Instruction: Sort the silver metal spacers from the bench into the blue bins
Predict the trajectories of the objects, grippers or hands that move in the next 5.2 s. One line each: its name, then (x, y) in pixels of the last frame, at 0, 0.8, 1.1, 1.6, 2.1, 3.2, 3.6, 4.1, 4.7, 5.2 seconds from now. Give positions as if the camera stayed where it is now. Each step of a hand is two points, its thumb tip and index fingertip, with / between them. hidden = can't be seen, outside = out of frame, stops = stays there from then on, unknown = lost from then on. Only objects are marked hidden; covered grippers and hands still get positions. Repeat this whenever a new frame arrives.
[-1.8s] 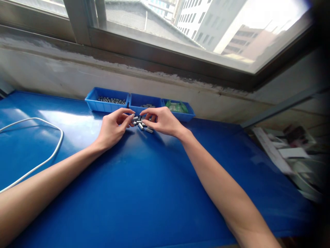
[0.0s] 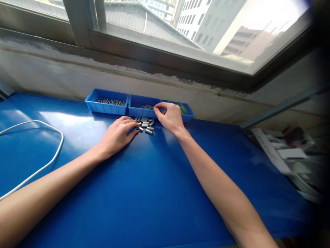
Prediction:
silver metal spacer: (141, 129) (138, 124) (134, 119) (137, 121) (143, 114) (151, 108) hidden hidden hidden hidden
silver metal spacer: hidden hidden hidden hidden hidden (145, 124) (145, 124) (145, 125) (136, 120) (141, 112)
left hand: (139, 131)/(141, 128) (139, 123)/(139, 120) (136, 117)/(133, 119) (139, 121)/(134, 120) (136, 119)/(136, 118) (139, 129)/(142, 127) (138, 131)/(142, 128) (140, 130)/(147, 127) (136, 120)/(131, 104) (133, 118)/(135, 113)
right hand: (156, 108)/(153, 108) (149, 110)/(146, 111) (143, 118)/(141, 118) (137, 125)/(136, 121) (142, 110)/(144, 113) (154, 108)/(151, 109) (152, 108)/(149, 109) (150, 109)/(147, 109) (140, 124)/(136, 118) (141, 114)/(142, 112)

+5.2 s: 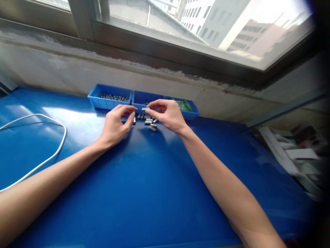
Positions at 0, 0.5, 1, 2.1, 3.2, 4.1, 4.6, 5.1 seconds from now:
silver metal spacer: (145, 109) (155, 105) (154, 103) hidden hidden hidden hidden hidden
silver metal spacer: (134, 121) (135, 122) (136, 118) (139, 115) hidden hidden hidden hidden
left hand: (136, 114)/(138, 110) (139, 124)/(141, 122) (134, 119)/(139, 115) (139, 114)/(134, 101) (144, 130)/(149, 121) (144, 129)/(145, 125) (144, 127)/(141, 127) (144, 128)/(142, 127)
right hand: (145, 110)/(146, 109) (157, 105)/(156, 105) (157, 102)/(154, 104) (142, 119)/(139, 112) (156, 118)/(159, 118) (146, 125)/(144, 122) (155, 130)/(152, 129) (153, 129)/(147, 123)

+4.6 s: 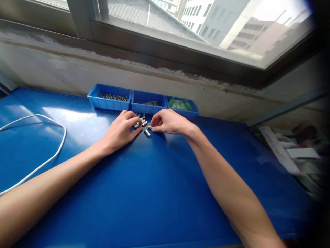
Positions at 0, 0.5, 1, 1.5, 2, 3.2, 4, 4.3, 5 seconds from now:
silver metal spacer: (150, 127) (149, 123) (148, 119) (157, 104) (151, 103) (153, 103) (156, 102) hidden hidden
left hand: (143, 127)/(141, 127) (143, 128)/(142, 126) (143, 129)/(143, 127) (146, 131)/(149, 129) (145, 132)/(149, 130) (142, 121)/(141, 118) (140, 122)/(141, 121) (139, 118)/(141, 112) (141, 117)/(138, 109)
right hand: (155, 130)/(151, 129) (152, 129)/(147, 123) (151, 123)/(148, 120) (158, 102)/(157, 102) (153, 103)/(150, 105) (154, 103)/(153, 102) (158, 104)/(156, 102) (159, 102)/(157, 99) (142, 115)/(141, 116)

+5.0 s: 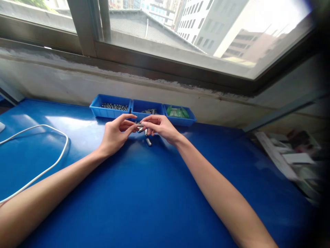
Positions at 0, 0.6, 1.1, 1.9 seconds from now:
silver metal spacer: (140, 125) (149, 111) (155, 112) hidden
silver metal spacer: (148, 141) (148, 141) (148, 143) (137, 121)
left hand: (140, 126)/(137, 117) (142, 129)/(141, 127) (147, 147)/(151, 145) (138, 121)/(136, 117)
right hand: (141, 124)/(140, 124) (150, 112)/(152, 111) (159, 109)/(157, 107) (147, 118)/(144, 119)

